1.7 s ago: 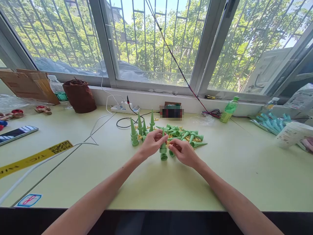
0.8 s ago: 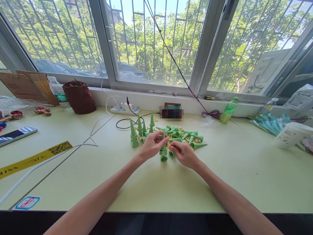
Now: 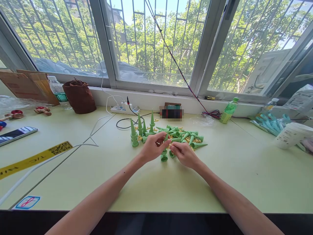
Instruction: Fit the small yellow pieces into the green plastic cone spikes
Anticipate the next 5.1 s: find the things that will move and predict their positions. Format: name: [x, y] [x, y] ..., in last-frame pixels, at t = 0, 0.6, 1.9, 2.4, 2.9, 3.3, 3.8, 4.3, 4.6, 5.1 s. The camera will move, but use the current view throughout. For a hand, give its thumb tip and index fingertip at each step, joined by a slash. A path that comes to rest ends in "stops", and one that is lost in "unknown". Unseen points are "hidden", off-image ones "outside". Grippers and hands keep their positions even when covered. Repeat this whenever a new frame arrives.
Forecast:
green plastic cone spike: [165, 143] [165, 141] [155, 135] stops
green plastic cone spike: [164, 157] [164, 157] [164, 157] [164, 157] [164, 157] [164, 157] [164, 153] [165, 153] [166, 151] [166, 147]
left hand: [171, 141]/[169, 143] [169, 138]/[168, 138] [158, 135]/[154, 139] [156, 136]/[154, 138] [157, 136]/[156, 136] [161, 133]/[160, 130] [172, 150]/[165, 154] [172, 152]/[167, 155] [172, 150]/[169, 151] [170, 150]/[169, 147]
right hand: [171, 146]/[176, 154] [172, 143]/[175, 152] [173, 141]/[177, 150] [173, 141]/[177, 150] [173, 142]/[176, 150] [174, 141]/[178, 149] [179, 137]/[179, 141] [177, 145]/[174, 143] stops

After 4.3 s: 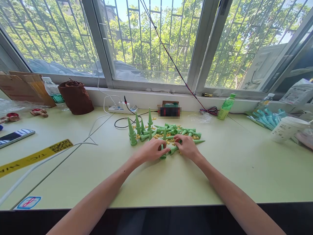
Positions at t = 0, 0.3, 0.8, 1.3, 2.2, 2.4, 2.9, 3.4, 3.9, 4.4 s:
green plastic cone spike: [162, 150] [163, 148] [163, 145] [163, 143] [164, 137] [164, 137] [165, 138] [166, 140] stops
small yellow piece: hidden hidden hidden [173, 143] [171, 138] stops
left hand: [170, 149]/[165, 152] [169, 148]/[167, 148] [168, 147]/[167, 145] [168, 146]/[168, 142] [168, 143]/[169, 134] [168, 143]/[169, 134] [170, 143]/[170, 134] [168, 146]/[174, 133] [167, 147]/[176, 133] [171, 148]/[174, 136]

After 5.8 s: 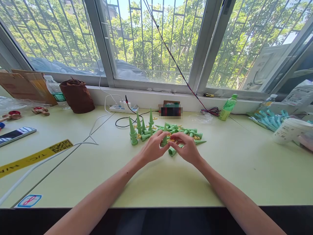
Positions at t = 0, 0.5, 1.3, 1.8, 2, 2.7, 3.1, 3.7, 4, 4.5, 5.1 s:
right hand: [170, 143]/[170, 139] [170, 141]/[170, 140] [170, 143]/[169, 141] [170, 142]/[168, 142] [170, 142]/[169, 143] [170, 141]/[170, 143] [170, 140]/[171, 143] [171, 139]/[171, 142] [169, 140]/[168, 145] [168, 142]/[169, 148] [168, 143]/[170, 149]

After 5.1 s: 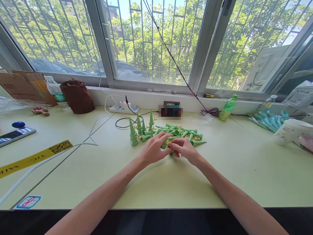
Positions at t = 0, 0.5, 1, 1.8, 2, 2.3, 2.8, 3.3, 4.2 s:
green plastic cone spike: [165, 144] [165, 145] [166, 145] [166, 145] [166, 145] [166, 143] [166, 141] stops
left hand: [170, 147]/[173, 136] [172, 147]/[173, 137] [171, 148]/[174, 138] [171, 148]/[174, 139] [171, 147]/[174, 138] [172, 146]/[175, 138] [171, 145]/[175, 135] [173, 144]/[169, 128] [169, 147]/[171, 131]

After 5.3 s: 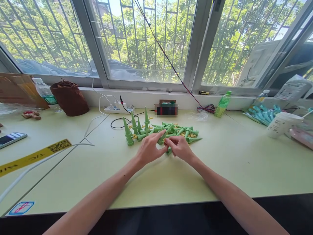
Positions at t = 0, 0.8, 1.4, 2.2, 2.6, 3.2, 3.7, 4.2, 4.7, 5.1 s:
green plastic cone spike: [162, 138] [164, 136] [166, 135] [165, 137] [164, 139] [165, 140] [167, 139] [170, 141] [168, 140] [167, 140]
left hand: [165, 145]/[166, 131] [167, 142]/[165, 135] [166, 141]/[167, 136] [166, 138]/[165, 138] [167, 139]/[162, 143] [167, 140]/[163, 142] [168, 142]/[168, 141] [168, 145]/[172, 143] [168, 143]/[169, 141] [168, 141]/[166, 142]
right hand: [165, 139]/[168, 148] [169, 137]/[172, 146] [169, 134]/[172, 144] [168, 136]/[171, 145] [168, 139]/[171, 147] [169, 138]/[174, 146] [169, 136]/[174, 146] [169, 138]/[176, 146] [169, 138]/[176, 146] [168, 137]/[173, 147]

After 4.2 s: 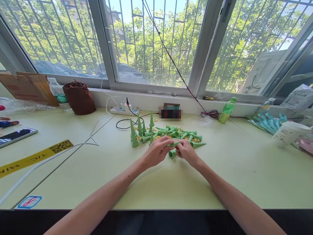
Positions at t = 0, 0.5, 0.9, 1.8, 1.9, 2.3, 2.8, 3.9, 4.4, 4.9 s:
left hand: [173, 147]/[176, 146] [172, 146]/[173, 144] [172, 144]/[170, 144] [172, 142]/[167, 146] [173, 143]/[168, 145] [171, 147]/[173, 147] [171, 148]/[177, 145] [173, 144]/[169, 145] stops

